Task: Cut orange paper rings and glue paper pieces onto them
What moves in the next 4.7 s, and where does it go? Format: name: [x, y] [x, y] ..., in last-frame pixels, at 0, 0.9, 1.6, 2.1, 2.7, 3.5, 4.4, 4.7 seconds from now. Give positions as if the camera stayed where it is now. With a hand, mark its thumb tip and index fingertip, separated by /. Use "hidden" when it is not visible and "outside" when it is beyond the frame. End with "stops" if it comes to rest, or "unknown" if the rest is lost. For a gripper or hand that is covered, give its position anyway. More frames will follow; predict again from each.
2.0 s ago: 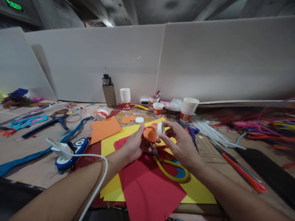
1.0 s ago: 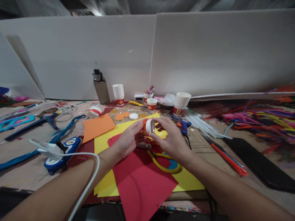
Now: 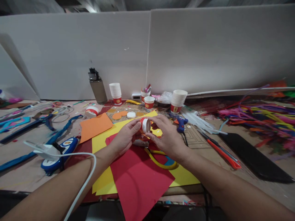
white bottle cap: [146, 125] [146, 126] [146, 127] [142, 127] [128, 116] [135, 119] [150, 131] [151, 130]
orange bottle cap: [142, 125] [143, 124] [143, 124] [136, 119] [129, 114] [136, 116] [149, 128] [146, 129]
left hand: [142, 123]/[147, 120] [141, 122]/[147, 126] [143, 123]/[146, 126] [142, 128]/[145, 122] [130, 115]/[131, 113] [139, 122]/[136, 120] [151, 133]/[148, 130] [145, 125]/[146, 130]
right hand: [148, 132]/[146, 121] [147, 132]/[146, 121] [146, 133]/[146, 121] [147, 132]/[147, 121] [163, 117]/[160, 116] [152, 153]/[149, 144] [151, 133]/[151, 132] [152, 131]/[151, 129]

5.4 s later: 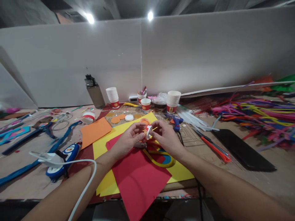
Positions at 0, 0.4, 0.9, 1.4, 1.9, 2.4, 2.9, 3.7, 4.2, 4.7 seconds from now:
white bottle cap: [149, 132] [146, 128] [146, 132] [137, 130] [139, 131] [141, 134] [141, 134] [139, 132] [139, 132] [137, 130]
orange bottle cap: [146, 131] [144, 127] [142, 132] [137, 127] [139, 129] [141, 131] [141, 131] [139, 129] [139, 129] [137, 127]
pen with red ends: hidden hidden hidden hidden hidden hidden hidden [144, 92] [145, 91] [146, 80]
left hand: [146, 133]/[146, 127] [144, 132]/[145, 120] [148, 135]/[148, 126] [140, 128]/[139, 125] [141, 129]/[140, 127] [143, 132]/[143, 131] [143, 131]/[142, 129] [142, 128]/[142, 128] [141, 128]/[140, 128] [139, 126]/[138, 127]
right hand: [149, 131]/[151, 128] [145, 138]/[146, 123] [148, 139]/[147, 131] [148, 131]/[146, 128] [147, 122]/[144, 123] [148, 120]/[146, 122] [142, 105]/[140, 107] [145, 88]/[147, 88] [146, 86]/[148, 87] [150, 74]/[150, 75]

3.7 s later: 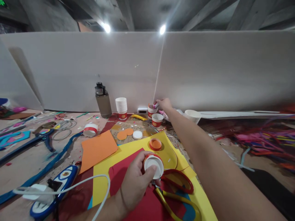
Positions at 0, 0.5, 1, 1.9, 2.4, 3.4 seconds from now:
white bottle cap: [153, 167] [152, 165] [149, 162] [157, 175] [157, 171] [166, 165]
orange bottle cap: [153, 163] [152, 162] [150, 159] [161, 173] [158, 167] [152, 164]
pen with red ends: [155, 106] [156, 105] [160, 95] [170, 159] [193, 167] [180, 171]
left hand: [159, 164]/[156, 160] [156, 162]/[153, 158] [153, 159]/[151, 157] [161, 178]/[162, 170] [162, 172]/[160, 161] [151, 158]/[151, 150]
right hand: [156, 102]/[158, 102] [157, 100]/[159, 101] [166, 89]/[164, 90] [166, 158]/[157, 151] [178, 155]/[175, 154] [174, 164]/[169, 161]

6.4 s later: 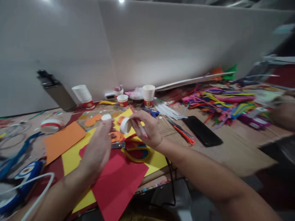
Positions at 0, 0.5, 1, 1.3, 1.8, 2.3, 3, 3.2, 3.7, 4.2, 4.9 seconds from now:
white bottle cap: [125, 125] [121, 130] [124, 130] [122, 130] [122, 129] [124, 127] [123, 129] [123, 129] [120, 130] [116, 128] [117, 129]
orange bottle cap: [115, 136] [113, 137] [112, 137] [114, 132] [115, 129] [117, 127] [118, 128] [118, 128] [117, 125] [116, 124] [115, 126]
pen with red ends: [141, 128] [137, 132] [136, 128] [135, 129] [136, 129] [137, 127] [136, 131] [135, 131] [132, 127] [133, 125] [135, 124]
left hand: [109, 122]/[119, 121] [112, 125]/[121, 127] [109, 132]/[107, 136] [112, 127]/[112, 128] [119, 130]/[115, 128] [120, 132]/[123, 118] [118, 129]/[122, 117] [119, 129]/[124, 117] [122, 131]/[123, 120] [117, 130]/[118, 123] [119, 129]/[120, 125]
right hand: [133, 121]/[130, 120] [129, 125]/[125, 125] [130, 125]/[129, 126] [128, 126]/[127, 126] [128, 124]/[127, 125] [130, 123]/[127, 123] [129, 124]/[126, 124] [129, 123]/[126, 124] [125, 126]/[124, 124] stops

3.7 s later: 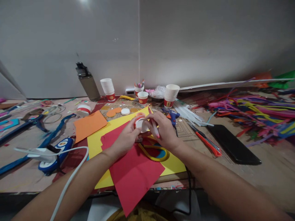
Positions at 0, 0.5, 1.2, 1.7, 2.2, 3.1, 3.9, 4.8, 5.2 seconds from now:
pen with red ends: [154, 125] [154, 123] [156, 122] [155, 129] [156, 128] [154, 128] [163, 129] [160, 134] [159, 135]
left hand: [144, 127]/[145, 116] [139, 125]/[139, 118] [140, 124]/[141, 121] [143, 125]/[143, 121] [143, 125]/[144, 122] [141, 124]/[142, 122] [141, 127]/[143, 123] stops

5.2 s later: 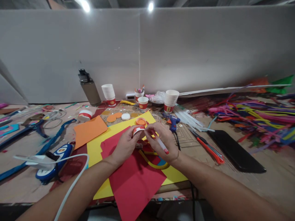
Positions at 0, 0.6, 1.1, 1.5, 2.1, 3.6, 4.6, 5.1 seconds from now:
left hand: [144, 131]/[145, 129] [142, 133]/[144, 128] [141, 135]/[145, 130] [140, 135]/[145, 130] [140, 135]/[145, 130] [142, 137]/[146, 131] [137, 126]/[138, 123] [142, 133]/[138, 130]
right hand: [147, 131]/[146, 132] [146, 132]/[146, 132] [145, 134]/[146, 133] [145, 132]/[146, 133] [146, 132]/[146, 135] [144, 134]/[146, 138] [144, 131]/[144, 123] [147, 132]/[146, 125]

